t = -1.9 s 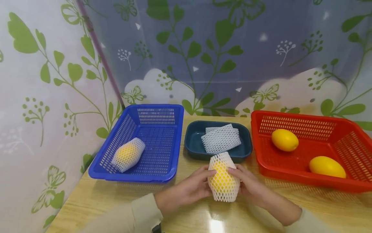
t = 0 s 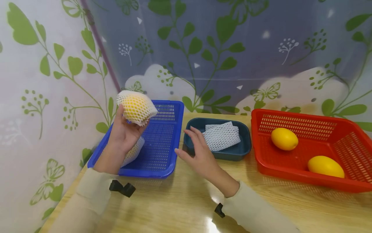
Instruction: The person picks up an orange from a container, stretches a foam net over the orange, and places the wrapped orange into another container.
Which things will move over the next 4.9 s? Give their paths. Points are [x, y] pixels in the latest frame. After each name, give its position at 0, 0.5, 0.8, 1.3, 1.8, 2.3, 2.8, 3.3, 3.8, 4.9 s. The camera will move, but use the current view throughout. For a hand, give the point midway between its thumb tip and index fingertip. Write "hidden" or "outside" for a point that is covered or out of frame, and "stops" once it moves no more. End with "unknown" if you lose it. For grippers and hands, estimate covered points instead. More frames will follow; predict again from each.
orange in white foam net: [137, 107] [132, 105] [136, 109] [142, 117] [144, 122] [145, 124] [143, 124] [143, 123] [142, 124] [137, 125]
left hand: [133, 105] [133, 98] [139, 104] [145, 111] [145, 117] [146, 120] [145, 121] [144, 118] [144, 118] [158, 109]
right hand: [181, 138] [169, 147] [168, 151] [168, 151] [168, 152] [169, 152] [169, 152] [168, 150] [168, 151] [200, 140]

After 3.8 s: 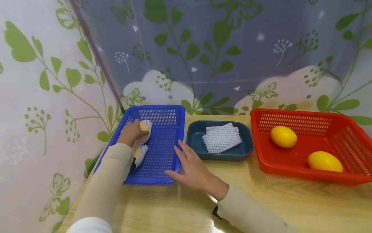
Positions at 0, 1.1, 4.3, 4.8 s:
yellow orange: [325, 162] [325, 162] [317, 157] [315, 135]
left hand: [145, 125] [159, 115] [263, 157] [263, 157]
right hand: [172, 156] [203, 144] [307, 143] [301, 129]

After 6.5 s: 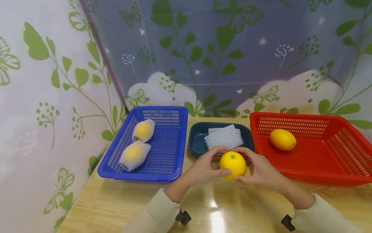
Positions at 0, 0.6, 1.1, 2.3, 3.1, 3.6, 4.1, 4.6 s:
yellow orange: [232, 166] [226, 178] [225, 181] stops
left hand: [228, 157] [224, 171] [223, 175] stops
right hand: [231, 162] [224, 174] [223, 177] [222, 168] [219, 126] [216, 125] [218, 131] [221, 132]

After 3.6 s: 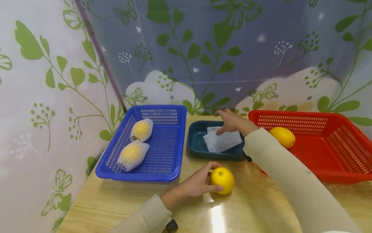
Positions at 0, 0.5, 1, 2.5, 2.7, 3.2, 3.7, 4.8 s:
white foam net: [223, 140] [221, 141] [221, 140] [224, 136] [226, 137] [229, 145] [227, 152] [225, 165]
left hand: [220, 173] [220, 173] [220, 174] [220, 173] [219, 170] [207, 146] [211, 146] [210, 149]
right hand: [214, 124] [217, 129] [220, 131] [223, 127] [227, 128] [233, 137] [230, 146] [221, 146]

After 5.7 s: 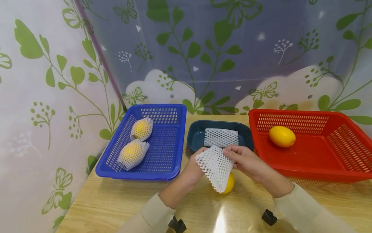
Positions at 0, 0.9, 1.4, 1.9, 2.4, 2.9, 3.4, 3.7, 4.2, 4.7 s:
yellow orange: [224, 181] [224, 181] [224, 181] [223, 179] [223, 179] [224, 180] [221, 177] [221, 170] [223, 156] [220, 149]
white foam net: [216, 167] [221, 174] [221, 178] [221, 178] [222, 178] [223, 178] [221, 173] [221, 166] [223, 150] [220, 143]
left hand: [213, 155] [207, 164] [207, 169] [207, 168] [210, 167] [211, 170] [210, 167] [209, 160] [211, 147] [207, 140]
right hand: [220, 150] [230, 159] [230, 165] [230, 167] [229, 163] [229, 164] [228, 164] [227, 156] [225, 142] [223, 136]

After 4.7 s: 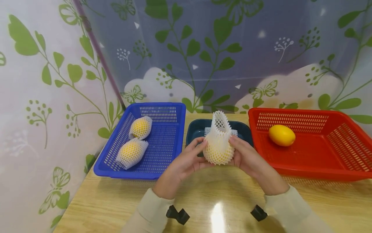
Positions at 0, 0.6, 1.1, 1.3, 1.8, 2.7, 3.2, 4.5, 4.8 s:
yellow orange: [219, 148] [218, 150] [220, 152] [222, 153] [222, 154] [221, 154] [224, 155] stops
white foam net: [219, 142] [221, 144] [220, 148] [221, 151] [223, 151] [221, 152] [224, 153] [224, 157] [222, 156]
left hand: [207, 139] [206, 138] [206, 143] [206, 145] [206, 143] [207, 146] [208, 146] [209, 149] [209, 149]
right hand: [222, 135] [227, 140] [227, 144] [227, 143] [227, 145] [227, 142] [228, 142] stops

